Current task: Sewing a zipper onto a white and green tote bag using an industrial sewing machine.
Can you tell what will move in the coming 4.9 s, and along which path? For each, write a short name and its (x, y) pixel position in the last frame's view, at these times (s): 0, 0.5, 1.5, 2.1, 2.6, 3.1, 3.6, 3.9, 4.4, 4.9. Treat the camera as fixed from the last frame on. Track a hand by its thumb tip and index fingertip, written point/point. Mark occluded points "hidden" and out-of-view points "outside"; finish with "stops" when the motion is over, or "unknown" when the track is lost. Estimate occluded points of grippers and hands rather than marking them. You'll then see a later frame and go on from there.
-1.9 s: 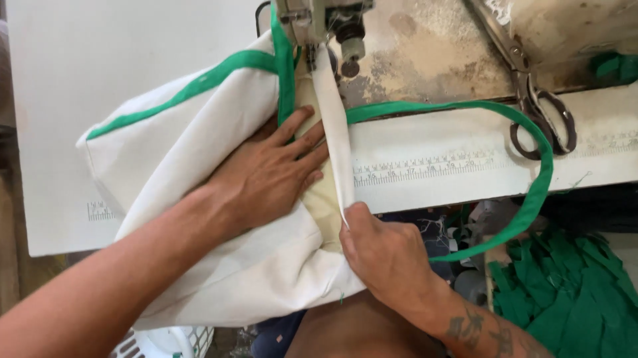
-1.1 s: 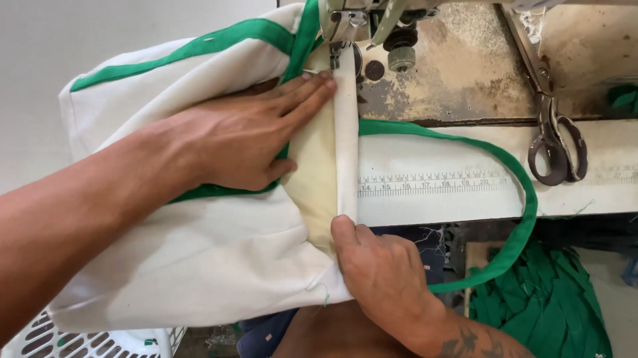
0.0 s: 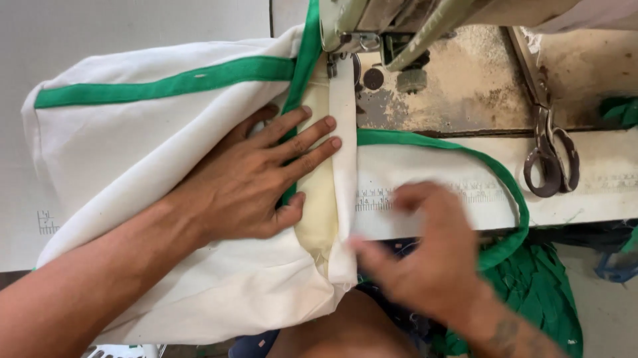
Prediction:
white tote bag with green straps and zipper: (194, 174) (203, 180) (248, 219) (261, 230) (267, 221) (250, 196) (269, 216) (262, 218) (260, 223) (260, 212)
left hand: (303, 199)/(340, 141) (325, 194)/(345, 142) (231, 138)/(237, 109) (250, 198)/(291, 165) (277, 257)/(336, 227) (302, 325)/(337, 320) (337, 303)/(326, 300) (331, 321)/(324, 317) (339, 308)/(328, 330) (338, 333)/(297, 339)
right hand: (357, 239)/(399, 201) (356, 256)/(363, 247) (346, 194)/(339, 137) (380, 181)/(414, 136) outside/(345, 328) (401, 294)/(388, 299) (368, 332)/(348, 285) (347, 308)/(337, 292) (339, 313)/(327, 298) (347, 280)/(339, 269)

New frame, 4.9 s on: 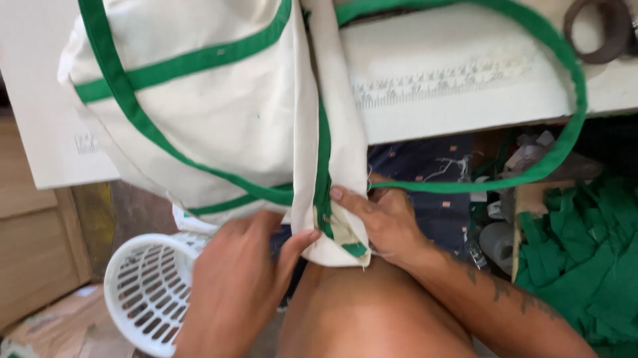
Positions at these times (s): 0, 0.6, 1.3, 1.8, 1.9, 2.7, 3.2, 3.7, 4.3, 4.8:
white tote bag with green straps and zipper: (229, 114) (239, 121) (239, 128) (230, 135) (227, 138) (223, 127) (196, 107) (192, 105) stops
left hand: (312, 234)/(276, 240) (297, 26)/(269, 27) outside outside outside outside (311, 64)/(271, 9) (318, 66)/(284, 31) (313, 79)/outside (313, 79)/(284, 7)
right hand: (335, 191)/(334, 186) (325, 189)/(322, 184) (345, 229)/(346, 214) (301, 132)/(294, 109) (324, 120)/(310, 96) (293, 108)/(293, 76) (308, 104)/(310, 85) (342, 95)/(362, 93) (340, 111)/(341, 107) (340, 115)/(344, 94)

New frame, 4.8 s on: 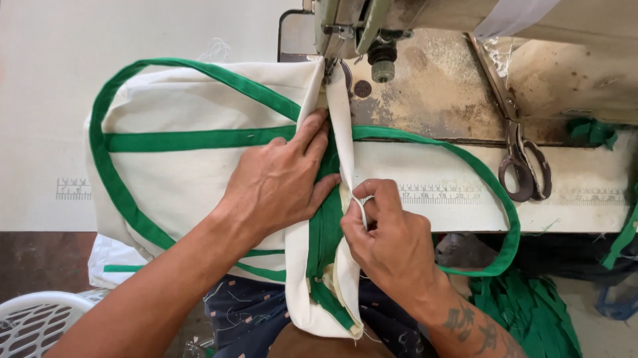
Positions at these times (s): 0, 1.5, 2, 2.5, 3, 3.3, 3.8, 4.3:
white tote bag with green straps and zipper: (224, 179) (227, 167) (218, 172) (217, 167) (207, 158) (208, 160) (209, 165) (209, 158)
left hand: (338, 177)/(326, 123) (335, 159)/(325, 136) (333, 176)/(324, 131) (340, 179)/(332, 131) (321, 182)/(319, 130) (322, 180)/(318, 132) (322, 183)/(328, 129) (323, 184)/(327, 125)
right hand: (354, 209)/(362, 195) (337, 167)/(338, 120) (338, 165)/(341, 119) (330, 169)/(328, 124) (341, 174)/(360, 115) (339, 230)/(353, 240) (311, 254)/(349, 248) (334, 166)/(330, 117)

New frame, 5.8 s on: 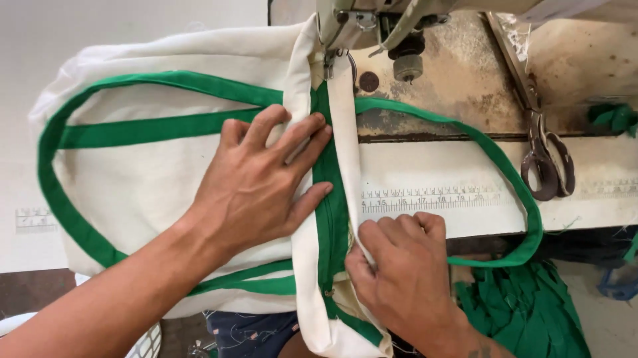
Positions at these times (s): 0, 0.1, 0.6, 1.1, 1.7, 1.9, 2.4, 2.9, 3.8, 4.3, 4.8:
white tote bag with green straps and zipper: (199, 174) (201, 174) (210, 171) (202, 174) (207, 172) (202, 173) (200, 164) (205, 166) (230, 199) (226, 191) (241, 201)
left hand: (332, 190)/(325, 128) (337, 190)/(326, 124) (345, 187)/(333, 126) (341, 196)/(333, 128) (341, 198)/(338, 130) (341, 198)/(338, 130) (339, 190)/(336, 128) (331, 172)/(333, 103) (320, 165)/(330, 98) (318, 305)/(344, 292) (323, 154)/(323, 73)
right hand: (360, 246)/(371, 257) (357, 244)/(363, 256) (334, 172)/(337, 121) (351, 249)/(384, 232) (360, 247)/(361, 274) (346, 234)/(366, 228) (340, 183)/(340, 123) (339, 169)/(339, 105) outside/(551, 347) (339, 353)/(346, 294) (322, 183)/(320, 128)

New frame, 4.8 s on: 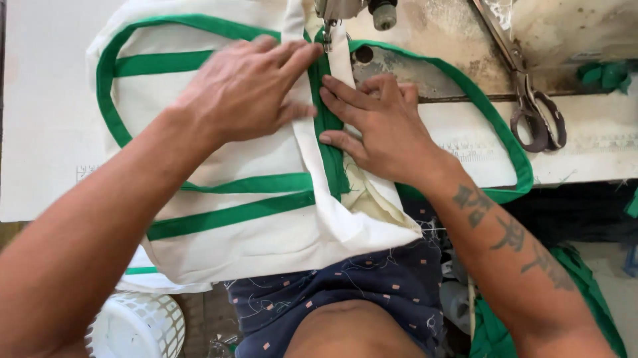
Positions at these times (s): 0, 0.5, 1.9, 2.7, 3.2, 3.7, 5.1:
white tote bag with green straps and zipper: (254, 154) (250, 129) (220, 142) (235, 147) (239, 145) (241, 141) (244, 146)
large metal scissors: (519, 75) (519, 75) (519, 75) (529, 100) (548, 112) (527, 263) (478, 287)
left hand: (323, 110)/(320, 40) (225, 204)/(308, 169) (322, 164)/(332, 146) (350, 182)/(352, 186) (386, 183)/(372, 174) (377, 177)/(372, 179) (343, 157)/(336, 168)
right hand: (323, 138)/(321, 92) (330, 155)/(311, 92) (354, 273)/(369, 284) (551, 93)/(565, 84) (530, 119)/(526, 116) (531, 265)/(526, 338) (523, 336)/(449, 295)

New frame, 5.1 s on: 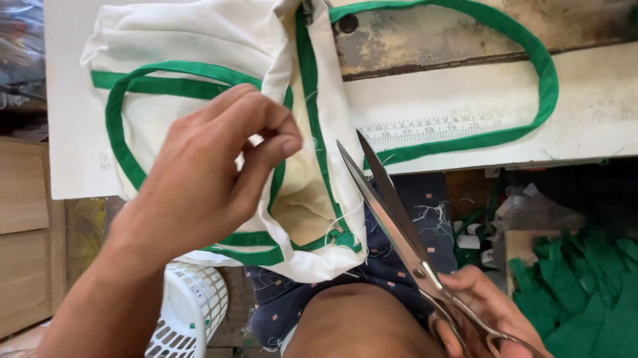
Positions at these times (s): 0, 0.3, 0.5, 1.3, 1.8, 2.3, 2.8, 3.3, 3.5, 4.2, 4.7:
white tote bag with green straps and zipper: (234, 129) (234, 129) (234, 129) (185, 119) (203, 124) (221, 150) (209, 122) (197, 112) (201, 120) (210, 124) (204, 126)
large metal scissors: (424, 273) (366, 227) (412, 214) (421, 42) stops
left hand: (289, 136)/(283, 148) (308, 155)/(314, 165) (254, 296)/(264, 296) (290, 107)/(280, 94) (284, 160)/(289, 87) (151, 185)/(79, 164) (106, 133)/(66, 104) (285, 138)/(283, 142) (276, 169)/(294, 167) (287, 193)/(316, 172) (285, 195)/(316, 174)
right hand: (510, 332)/(444, 283) (469, 265)/(408, 220) (462, 285)/(455, 207) (448, 135)/(450, 131) (341, 201)/(340, 206) (335, 205)/(338, 200) (323, 205)/(324, 202) (329, 206)/(341, 223) (318, 216)/(328, 199) (352, 205)/(336, 216) (338, 210)/(360, 234)

